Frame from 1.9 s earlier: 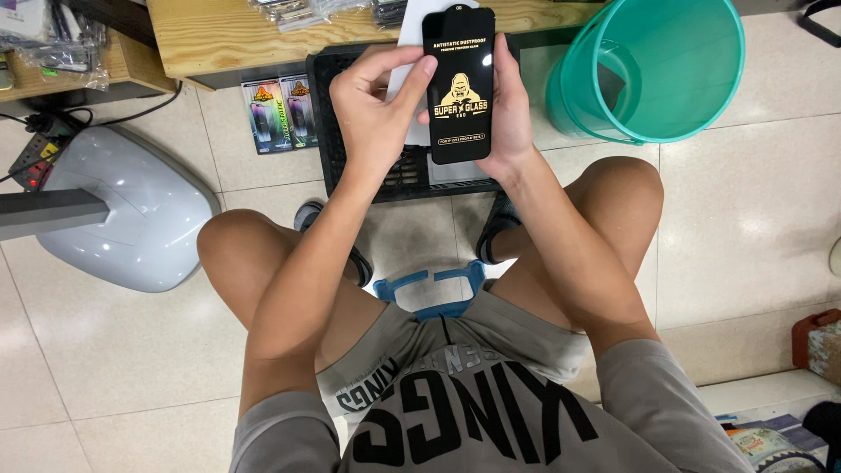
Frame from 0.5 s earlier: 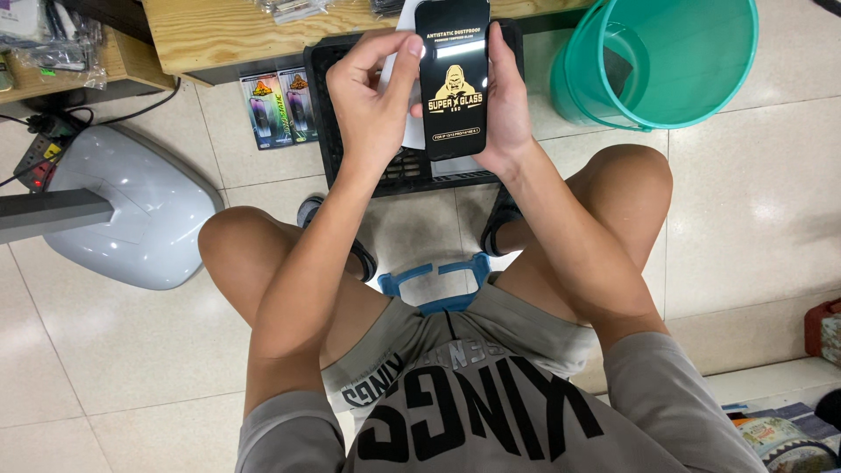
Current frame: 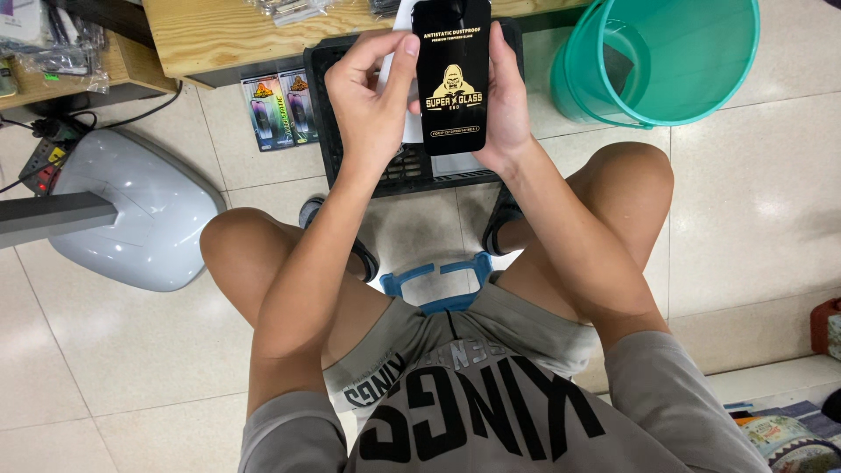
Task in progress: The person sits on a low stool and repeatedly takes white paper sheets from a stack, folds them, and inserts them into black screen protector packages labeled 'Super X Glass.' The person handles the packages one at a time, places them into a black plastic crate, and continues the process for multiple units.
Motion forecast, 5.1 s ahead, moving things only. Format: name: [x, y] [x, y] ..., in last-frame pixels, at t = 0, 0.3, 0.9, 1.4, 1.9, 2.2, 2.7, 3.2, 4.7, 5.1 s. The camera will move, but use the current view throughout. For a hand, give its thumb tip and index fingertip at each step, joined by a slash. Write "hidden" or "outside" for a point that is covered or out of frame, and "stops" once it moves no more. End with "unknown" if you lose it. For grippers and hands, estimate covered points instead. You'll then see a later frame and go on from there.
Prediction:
black Super X Glass screen protector: [453, 76] [456, 70] [452, 49] [439, 68] [448, 64] [458, 59] [452, 64] [448, 47] [511, 41] hidden
white paper sleeve: [405, 72] [396, 55] [401, 23] [384, 65] [383, 49] [385, 57] [371, 67] [381, 73] [403, 146] [387, 131]
left hand: [412, 42]/[420, 41] [403, 33]/outside [431, 50]/[451, 47] [406, 33]/[418, 17] [416, 27]/[429, 16] [425, 33]/[423, 62] [424, 43]/[422, 50] [440, 59]/[428, 70] [469, 115]/[458, 135] [453, 91]/[457, 108]
right hand: [493, 28]/[426, 34] [498, 25]/[423, 30] [437, 61]/[463, 13] [466, 66]/[475, 25] [470, 70]/[487, 32] [479, 58]/[499, 61] [502, 40]/[497, 43] [428, 88]/[455, 21] [574, 3]/[501, 0] unknown

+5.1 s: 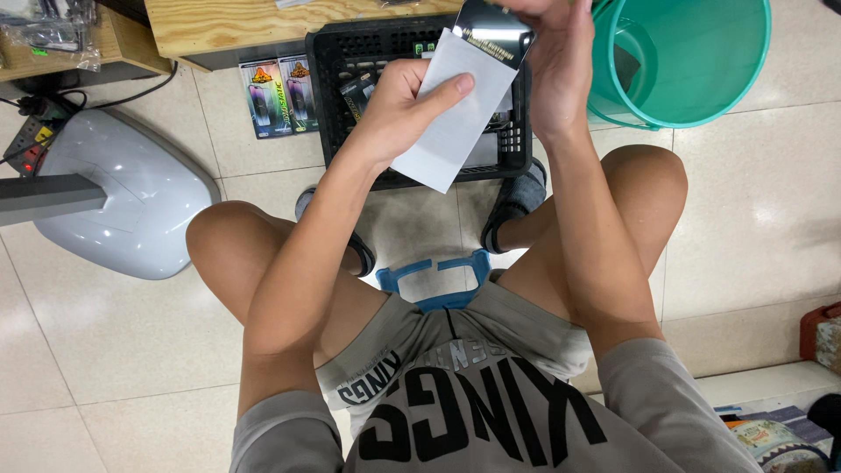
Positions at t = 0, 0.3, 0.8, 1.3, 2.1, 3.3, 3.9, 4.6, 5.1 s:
white paper sleeve: [455, 112] [426, 120] [387, 56] [475, 86] stops
black Super X Glass screen protector: hidden hidden hidden hidden hidden hidden [464, 50] [482, 54] [526, 36]
white paper sleeve: [435, 76] [435, 76] [435, 76] [435, 76] [424, 79] [323, 123] [391, 120] [404, 119] [425, 132]
left hand: [469, 83]/[471, 101] [464, 77]/[463, 98] [386, 23]/outside [368, 27]/[330, 1] [393, 53]/[366, 27] [379, 34]/[366, 4] [453, 99]/[416, 25] [440, 117]/[432, 34] [483, 148]/[453, 45]

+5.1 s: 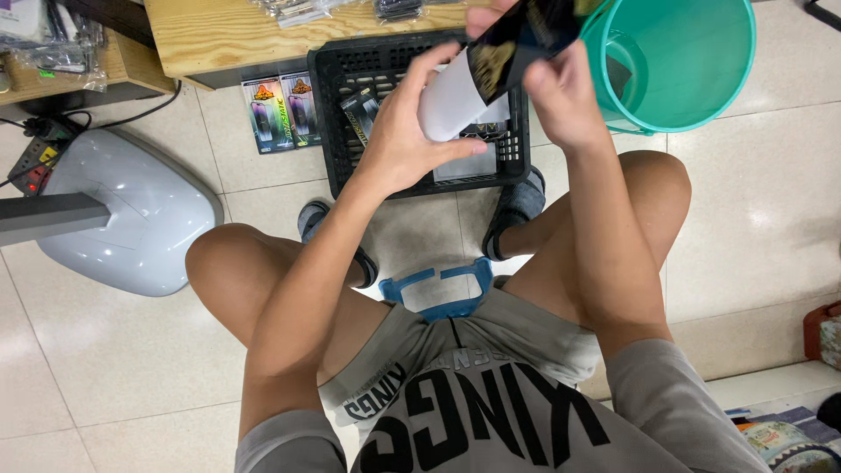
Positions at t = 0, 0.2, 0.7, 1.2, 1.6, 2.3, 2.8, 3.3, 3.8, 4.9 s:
black Super X Glass screen protector: [523, 39] [569, 16] [479, 75] [455, 76] [451, 78] [455, 82] [456, 80] [460, 77] [460, 32] [429, 69]
white paper sleeve: [451, 100] [430, 79] [419, 59] [404, 36] [402, 27] [404, 28] [405, 28] [409, 25] [412, 50] [398, 88]
left hand: [483, 150]/[452, 52] [468, 116]/[408, 28] [410, 56]/[421, 33] [418, 49]/[427, 27] [416, 46]/[426, 24] [418, 48]/[427, 30] [422, 48]/[430, 27] [423, 48]/[433, 29] [394, 41]/[405, 66] [405, 39]/[400, 28]
right hand: [517, 92]/[483, 28] outside [525, 37]/[449, 53] [498, 44]/[417, 62] [492, 51]/[401, 99] [491, 50]/[410, 101] [493, 49]/[412, 104] [495, 49]/[411, 106] [484, 64]/[474, 45] [453, 83]/[469, 55]

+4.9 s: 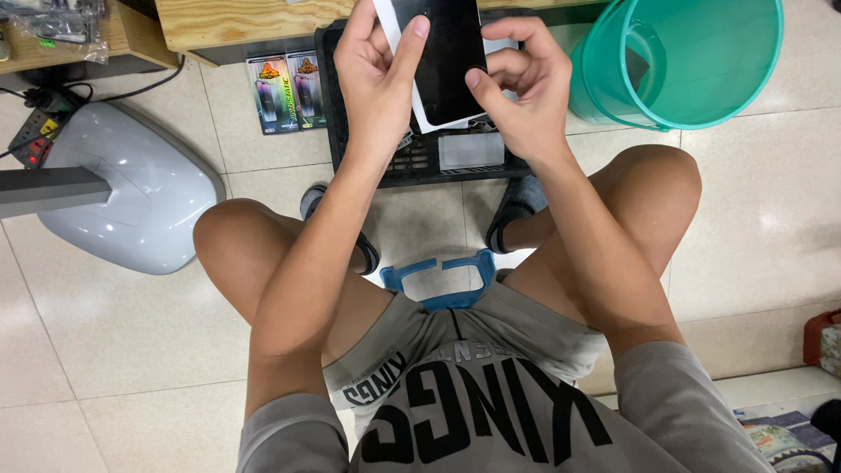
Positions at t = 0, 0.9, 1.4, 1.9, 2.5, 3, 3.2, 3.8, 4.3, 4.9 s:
black Super X Glass screen protector: [444, 53] [445, 52] [444, 55] [467, 65] [583, 34] [557, 43] [541, 40] [510, 60] hidden hidden
white paper sleeve: [410, 72] [395, 39] [394, 42] [416, 70] [465, 89] [481, 127] [478, 154] [472, 147] [462, 132] [426, 59]
left hand: [420, 19]/[415, 7] [424, 22]/[420, 15] [422, 21]/[422, 14] [455, 52]/[436, 38] [478, 76]/[446, 109] [496, 118]/[466, 134] [508, 133]/[489, 144] [506, 119]/[495, 135] [489, 94]/[475, 111] [400, 13]/[402, 8]
right hand: [469, 68]/[487, 39] [466, 78]/[492, 49] [465, 79]/[489, 48] [443, 87]/[492, 11] outside outside/[528, 6] [609, 3]/[510, 17] outside [554, 14]/[474, 65] [452, 101]/[470, 99]

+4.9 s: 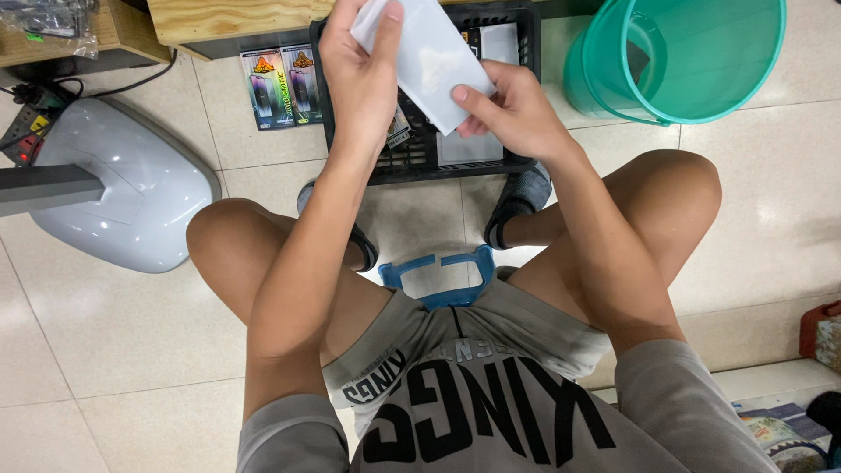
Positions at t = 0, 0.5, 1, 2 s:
white paper sleeve: [427, 58] [485, 45] [497, 65] [475, 42]
left hand: [397, 6]/[399, 1] [398, 10]/[399, 9] [407, 20]/[410, 8] [411, 30]/[410, 11]
right hand: [451, 96]/[469, 95] [494, 79]/[493, 89] [501, 101]/[502, 110] [434, 113]/[470, 106]

